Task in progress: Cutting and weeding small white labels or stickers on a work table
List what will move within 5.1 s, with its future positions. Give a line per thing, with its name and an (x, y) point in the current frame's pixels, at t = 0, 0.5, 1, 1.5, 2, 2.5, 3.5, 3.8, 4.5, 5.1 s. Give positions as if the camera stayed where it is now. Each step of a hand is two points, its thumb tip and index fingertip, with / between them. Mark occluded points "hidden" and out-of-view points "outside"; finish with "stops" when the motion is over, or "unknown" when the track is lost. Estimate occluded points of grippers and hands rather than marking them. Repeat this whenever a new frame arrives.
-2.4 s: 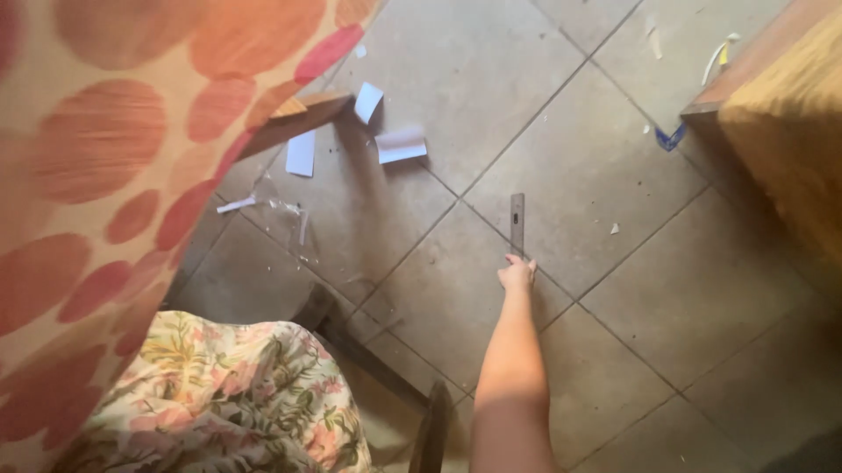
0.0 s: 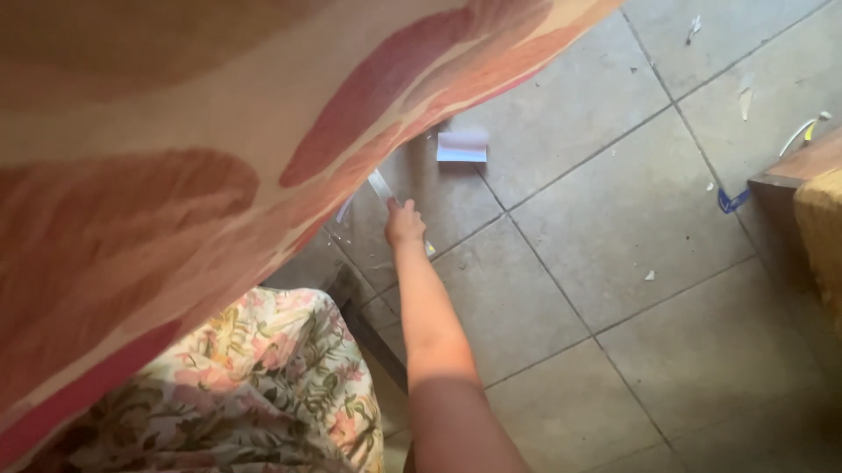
clear plastic ruler: (400, 210) (361, 272) (302, 366) outside hidden hidden hidden hidden hidden outside
right hand: (390, 215)/(388, 203) (382, 308)/(390, 300) (305, 385)/(319, 388) outside unknown

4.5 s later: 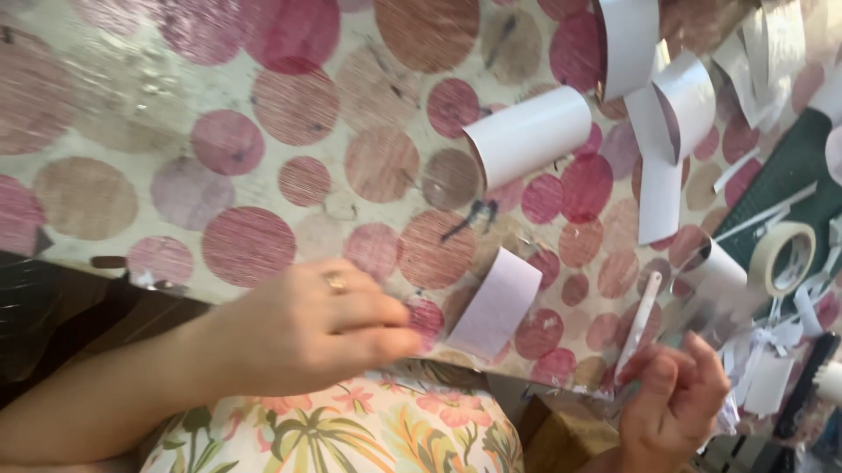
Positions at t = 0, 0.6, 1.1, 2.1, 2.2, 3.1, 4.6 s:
clear plastic ruler: (684, 315) (611, 317) (556, 335) (499, 331) (495, 335) (523, 290) (515, 297)
left hand: (387, 343)/(414, 338) (414, 348)/(421, 335) (436, 360)/(451, 358) (442, 371)/(469, 350) (440, 370)/(464, 350) (431, 358)/(467, 342) (433, 370)/(450, 362)
right hand: (669, 360)/(688, 339) (607, 342)/(626, 316) (568, 357)/(570, 334) (515, 348)/(519, 330) (515, 350)/(512, 331) (527, 312)/(528, 290) (526, 307)/(522, 294)

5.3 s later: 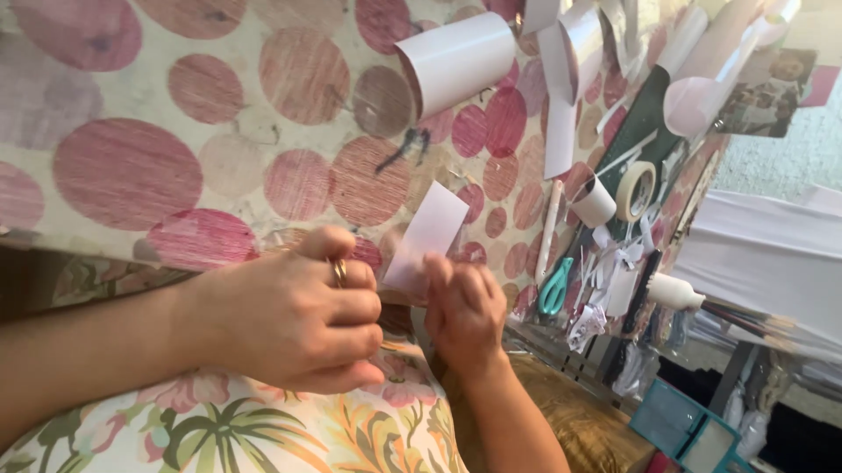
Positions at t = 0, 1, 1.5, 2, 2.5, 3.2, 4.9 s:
clear plastic ruler: (428, 263) (413, 298) (415, 297) (436, 251) (455, 215) (432, 247) (536, 228)
left hand: (383, 378)/(350, 345) (361, 312)/(351, 301) stops
right hand: (441, 281)/(429, 261) (436, 302)/(419, 288) (436, 303)/(422, 292) (452, 263)/(442, 245) (460, 229)/(457, 215) (448, 263)/(439, 244) unknown

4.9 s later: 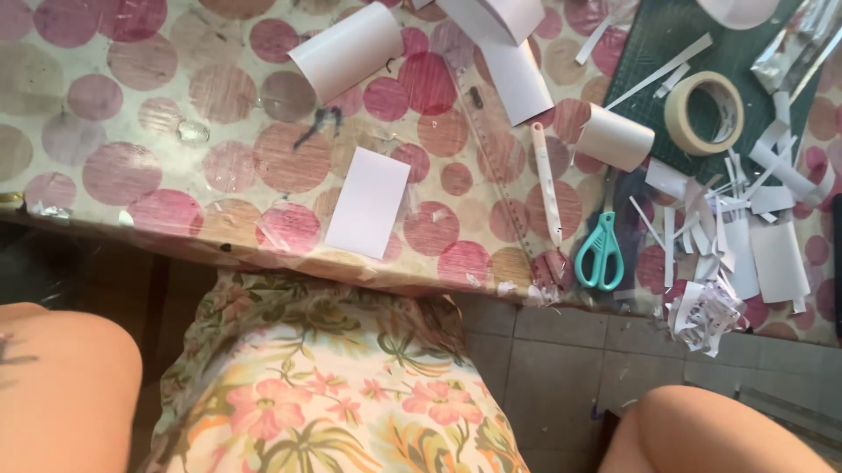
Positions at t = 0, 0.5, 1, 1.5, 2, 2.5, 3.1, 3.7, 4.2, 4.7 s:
white rectangular sticker sheet: (368, 202) (368, 202) (368, 202) (371, 205) (371, 208) (372, 243) (486, 329) (508, 252) (425, 235) (414, 246)
curled white backing paper: (346, 51) (346, 51) (346, 51) (355, 73) (351, 11) (372, 16) (739, 95) (689, 145) stops

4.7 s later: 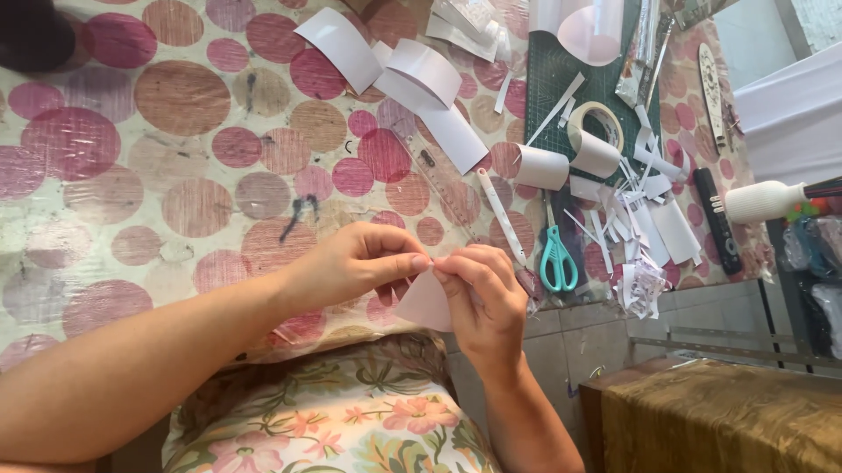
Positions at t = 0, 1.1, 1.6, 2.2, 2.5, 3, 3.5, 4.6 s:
white rectangular sticker sheet: (428, 300) (428, 303) (497, 373) (573, 365) (601, 363) (575, 269) (507, 282) (456, 319)
small white backing sheet: hidden (404, 248) (395, 244) (580, 175) (612, 143) (599, 143) stops
left hand: (419, 261)/(430, 270) (392, 212)/(383, 231) (376, 199)/(370, 204) (569, 137)/(559, 152) (592, 118)/(592, 136) (542, 264)/(546, 254) (464, 266)/(475, 274) (408, 269)/(414, 273)
right hand: (441, 265)/(439, 263) (472, 337)/(462, 340) (539, 392)/(547, 385) (595, 371)/(601, 379) (616, 377)/(618, 375) (577, 312)/(596, 297) (500, 330)/(524, 296) (502, 316)/(484, 303)

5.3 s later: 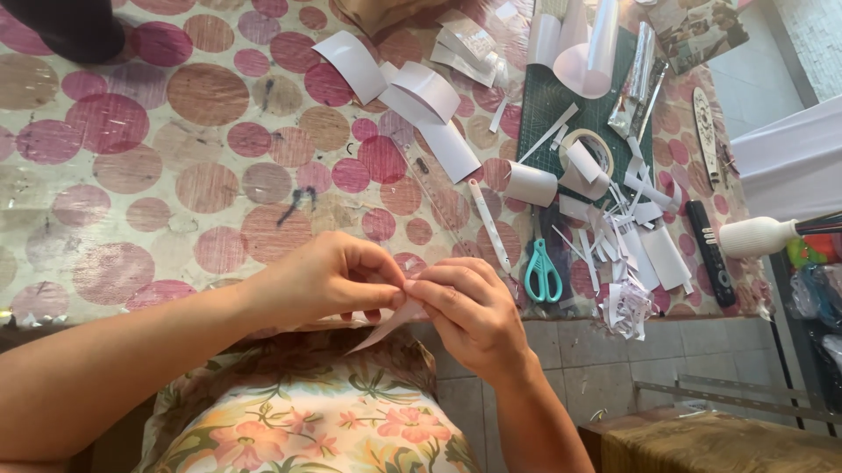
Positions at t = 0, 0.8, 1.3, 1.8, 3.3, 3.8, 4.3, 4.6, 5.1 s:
white rectangular sticker sheet: (392, 321) (392, 331) (382, 334) (389, 342) (376, 285) (374, 296) (353, 282) (346, 278) (346, 279)
left hand: (396, 300)/(406, 298) (400, 293)/(411, 302) (399, 299)/(406, 311) (402, 300)/(405, 312) (375, 259)/(378, 267) (366, 257)/(370, 264) (334, 231)/(332, 235) (322, 233)/(323, 215) (318, 236)/(320, 240)
right hand: (417, 292)/(409, 288) (422, 304)/(417, 304) (420, 301)/(416, 305) (424, 302)/(420, 306) (407, 292)/(406, 294) (395, 285)/(391, 268) (364, 250)/(355, 233) (348, 231)/(342, 224) (346, 235)/(343, 231)

